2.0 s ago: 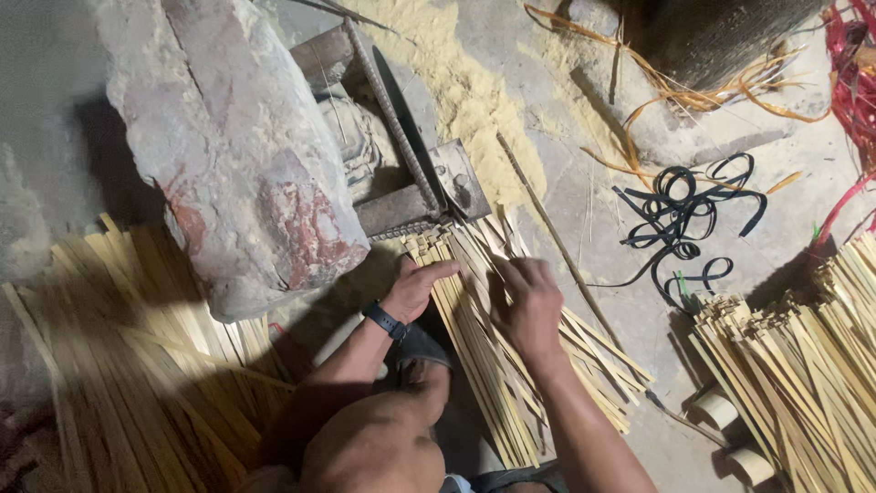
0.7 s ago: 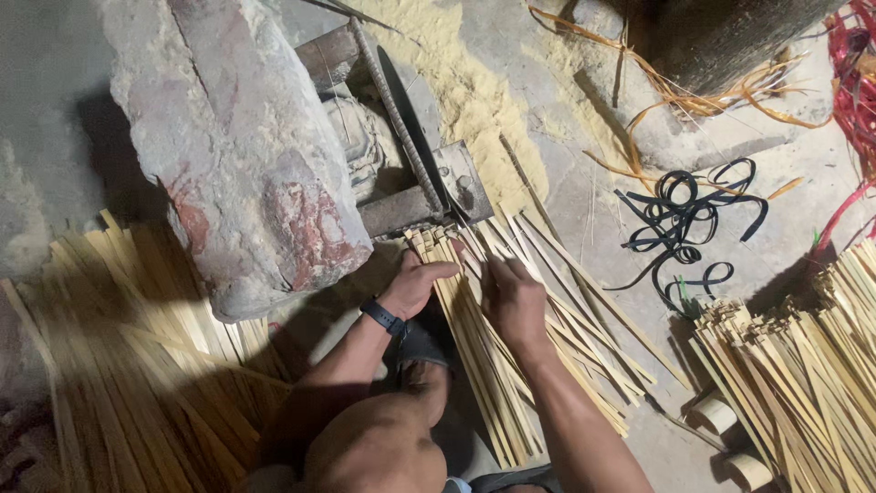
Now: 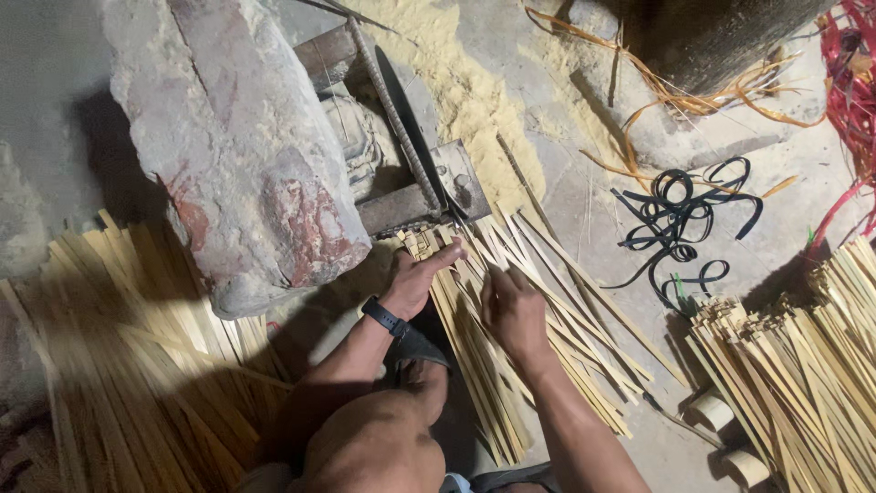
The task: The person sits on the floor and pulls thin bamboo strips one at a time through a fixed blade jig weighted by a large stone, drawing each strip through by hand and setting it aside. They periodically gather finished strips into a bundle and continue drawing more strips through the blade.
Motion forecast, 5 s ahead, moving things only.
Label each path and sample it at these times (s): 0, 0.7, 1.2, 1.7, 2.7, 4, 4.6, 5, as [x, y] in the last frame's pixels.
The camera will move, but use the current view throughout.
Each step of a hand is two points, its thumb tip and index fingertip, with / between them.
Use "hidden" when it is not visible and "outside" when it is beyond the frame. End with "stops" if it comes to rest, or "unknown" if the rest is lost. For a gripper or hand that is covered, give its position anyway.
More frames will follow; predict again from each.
right hand: [488, 279]/[486, 273] [486, 273]/[482, 270] [481, 304]/[489, 282] [496, 291]/[491, 276] [487, 281]/[489, 262] [495, 285]/[492, 278] [481, 267]/[486, 259] [485, 268]/[483, 256]

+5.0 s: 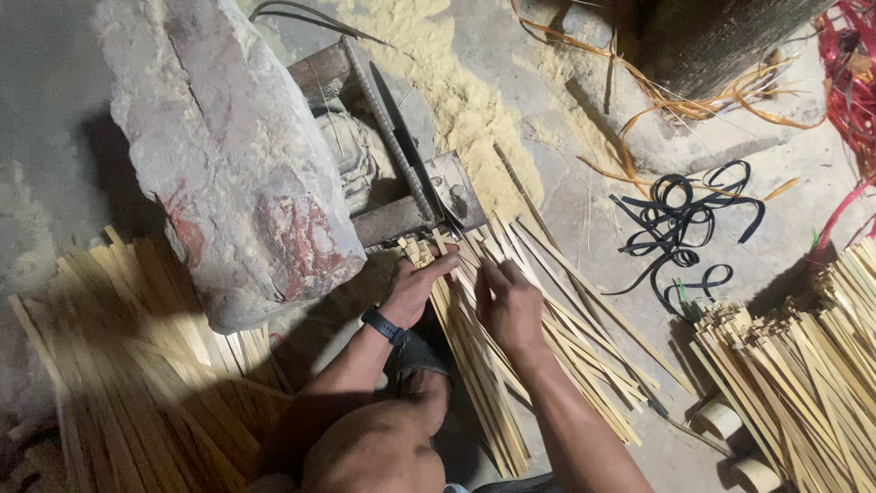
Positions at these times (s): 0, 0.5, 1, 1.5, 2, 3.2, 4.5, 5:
right hand: [483, 277]/[481, 265] [498, 304]/[496, 291] [484, 283]/[482, 266] [484, 310]/[481, 306] [470, 267]/[471, 262] [488, 312]/[491, 289] [491, 297]/[486, 289] [477, 275]/[479, 261]

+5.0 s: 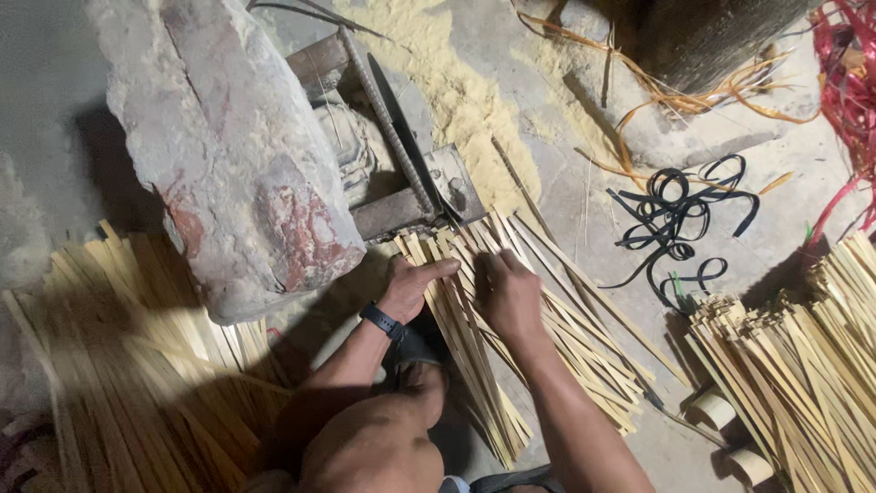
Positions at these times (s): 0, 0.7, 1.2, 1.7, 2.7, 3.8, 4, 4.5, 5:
right hand: [475, 268]/[478, 254] [467, 253]/[465, 237] [481, 268]/[476, 254] [489, 301]/[488, 281] [479, 271]/[472, 251] [491, 282]/[488, 267] [489, 304]/[486, 280] [487, 274]/[483, 267] [488, 288]/[492, 270]

